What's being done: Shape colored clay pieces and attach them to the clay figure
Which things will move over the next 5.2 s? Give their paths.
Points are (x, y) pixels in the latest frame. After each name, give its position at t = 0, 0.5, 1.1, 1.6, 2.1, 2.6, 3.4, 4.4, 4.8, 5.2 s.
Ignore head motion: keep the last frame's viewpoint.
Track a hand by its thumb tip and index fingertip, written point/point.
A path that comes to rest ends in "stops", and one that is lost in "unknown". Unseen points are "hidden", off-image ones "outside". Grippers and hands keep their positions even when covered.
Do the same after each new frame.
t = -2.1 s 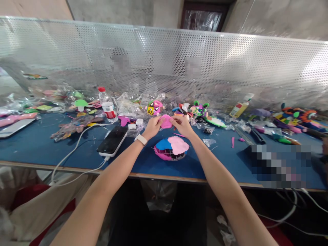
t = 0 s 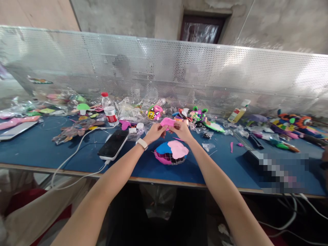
right hand: (168, 127)/(167, 126) (167, 129)/(167, 125) (169, 125)/(169, 122) (172, 121)/(172, 124) (172, 121)/(172, 122) (170, 122)/(171, 124) (169, 124)/(171, 129) stops

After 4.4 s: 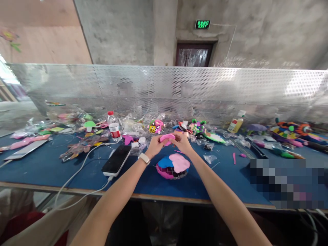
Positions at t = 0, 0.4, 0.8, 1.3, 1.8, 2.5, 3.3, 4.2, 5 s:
left hand: (169, 139)/(166, 143) (172, 143)/(170, 142) (170, 144)/(169, 143) (165, 141)/(170, 137) (168, 137)/(168, 135) (169, 138)/(169, 136) (169, 137)/(169, 137) (170, 139)/(171, 136) (168, 136)/(169, 134)

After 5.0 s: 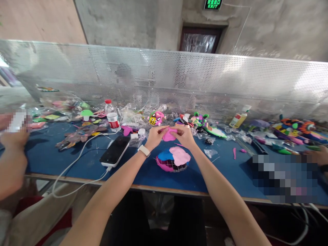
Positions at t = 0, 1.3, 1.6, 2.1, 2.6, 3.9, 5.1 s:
flat magenta clay piece: (169, 134) (171, 134) (169, 132) (169, 132) (169, 136) (168, 163) (170, 150)
wire mesh figure with pink and blue clay: (173, 159) (173, 159) (173, 159) (173, 159) (173, 159) (174, 156) (172, 135)
left hand: (168, 129)/(169, 127) (171, 131)/(171, 127) (169, 128)/(169, 125) (171, 131)/(171, 125) (172, 130)/(172, 127) (164, 149)/(159, 160) (168, 142)/(168, 132)
right hand: (170, 133)/(169, 128) (172, 129)/(171, 128) (172, 130)/(169, 125) (173, 128)/(171, 128) (170, 129)/(169, 127) (173, 171)/(181, 153) (173, 140)/(188, 122)

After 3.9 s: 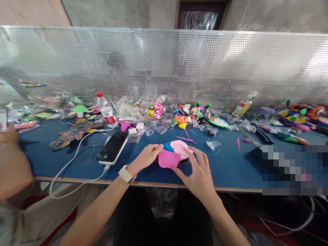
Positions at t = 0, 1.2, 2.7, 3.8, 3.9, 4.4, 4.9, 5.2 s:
flat magenta clay piece: (169, 159) (170, 146) (168, 127) (165, 125) (165, 125) (168, 126) stops
wire mesh figure with pink and blue clay: (175, 152) (173, 129) (163, 119) (159, 117) (159, 117) (162, 117) (163, 118) (163, 119)
left hand: (164, 144)/(159, 156) (168, 137)/(167, 126) (166, 123)/(162, 118) (163, 119)/(162, 118) (163, 119)/(162, 118) (166, 121)/(164, 117) (167, 123)/(160, 116) (167, 123)/(161, 118)
right hand: (174, 167)/(183, 148) (173, 135)/(190, 113) (168, 124)/(172, 121) (171, 121)/(172, 119) (171, 120)/(174, 119) (172, 119)/(176, 120) (168, 123)/(169, 121) (169, 123)/(172, 123)

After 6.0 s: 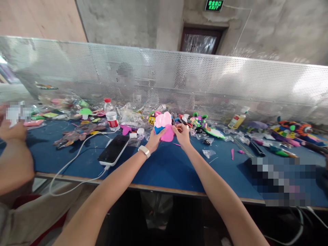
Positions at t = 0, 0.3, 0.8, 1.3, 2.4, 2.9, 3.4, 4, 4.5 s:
flat magenta clay piece: (168, 134) (163, 131) (163, 129) (161, 128) (162, 128) (161, 128) (165, 129) (167, 131) (171, 130)
wire mesh figure with pink and blue clay: (163, 125) (158, 123) (157, 122) (154, 122) (154, 121) (156, 121) (158, 122) (162, 123) (167, 124)
left hand: (166, 128)/(165, 124) (162, 124)/(162, 125) (159, 123)/(158, 122) (158, 123)/(158, 122) (158, 124)/(154, 121) unknown
right hand: (172, 125)/(176, 128) (170, 127)/(171, 127) (167, 130)/(169, 124) (165, 132)/(164, 130) (161, 133)/(163, 136) (159, 134)/(163, 137) (162, 132)/(165, 136) (165, 131)/(167, 130) (173, 125)/(168, 130)

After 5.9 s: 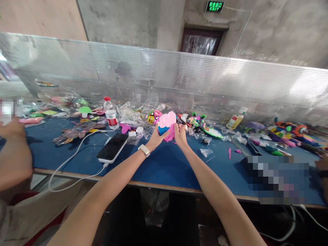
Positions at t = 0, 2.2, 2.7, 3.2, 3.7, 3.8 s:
wire mesh figure with pink and blue clay: (167, 124) (176, 121) (176, 121) (177, 121) (176, 120) (176, 118)
left hand: (170, 131)/(165, 121) (172, 131)/(167, 138) (168, 129)/(165, 136) (171, 132)/(166, 136) stops
right hand: (175, 123)/(176, 131) (176, 123)/(176, 121) stops

